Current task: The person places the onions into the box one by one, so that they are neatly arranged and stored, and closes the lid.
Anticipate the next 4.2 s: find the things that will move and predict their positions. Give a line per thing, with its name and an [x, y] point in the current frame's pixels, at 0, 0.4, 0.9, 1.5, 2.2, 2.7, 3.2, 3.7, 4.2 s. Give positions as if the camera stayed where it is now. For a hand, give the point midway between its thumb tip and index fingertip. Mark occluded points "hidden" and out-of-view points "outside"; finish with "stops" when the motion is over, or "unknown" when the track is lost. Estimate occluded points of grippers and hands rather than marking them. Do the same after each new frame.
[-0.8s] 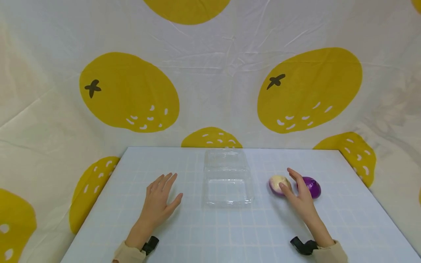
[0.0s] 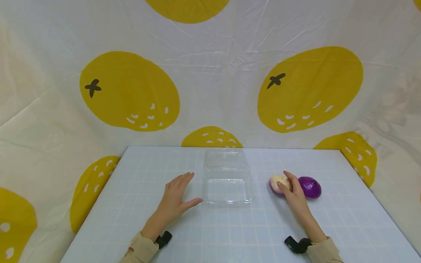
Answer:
white onion: [280, 185] [279, 185] [276, 182] [276, 183] [275, 177] [270, 170] [257, 164] [239, 166] [224, 175]
left hand: [196, 189] [205, 186] [211, 187] stops
right hand: [283, 178] [281, 178] [276, 181] [276, 184] [275, 177] [270, 169] [256, 164] [237, 166] [221, 175]

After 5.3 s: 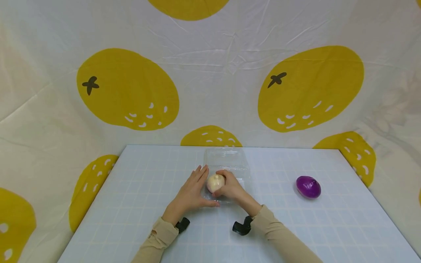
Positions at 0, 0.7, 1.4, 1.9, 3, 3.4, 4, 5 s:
right hand: [213, 186] [215, 185] [215, 185] [219, 179] [265, 161] [289, 162] [316, 168] [314, 179]

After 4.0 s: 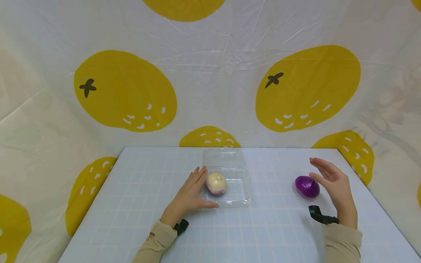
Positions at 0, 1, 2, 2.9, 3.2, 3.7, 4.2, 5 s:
purple onion: [307, 186] [307, 186] [307, 186] [295, 181] [287, 178] [274, 174] [258, 172] [239, 185]
right hand: [315, 167] [312, 179] [308, 183] [295, 178] [287, 176] [273, 173] [257, 172] [234, 187]

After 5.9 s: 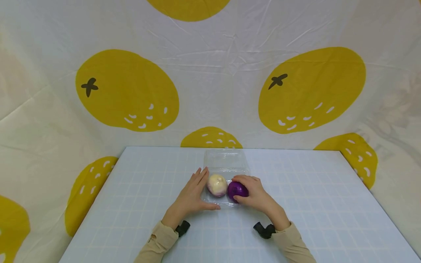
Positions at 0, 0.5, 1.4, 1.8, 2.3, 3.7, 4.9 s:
right hand: [233, 190] [234, 189] [254, 166] [256, 169] [253, 168] [249, 171] [249, 172]

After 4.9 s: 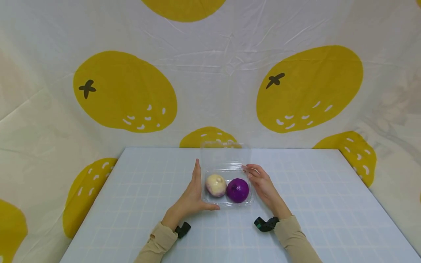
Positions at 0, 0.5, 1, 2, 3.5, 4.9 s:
left hand: [207, 186] [209, 186] [209, 189] [200, 184] [208, 206] [205, 206]
right hand: [248, 172] [248, 173] [249, 173] [253, 187] [248, 205] [248, 205]

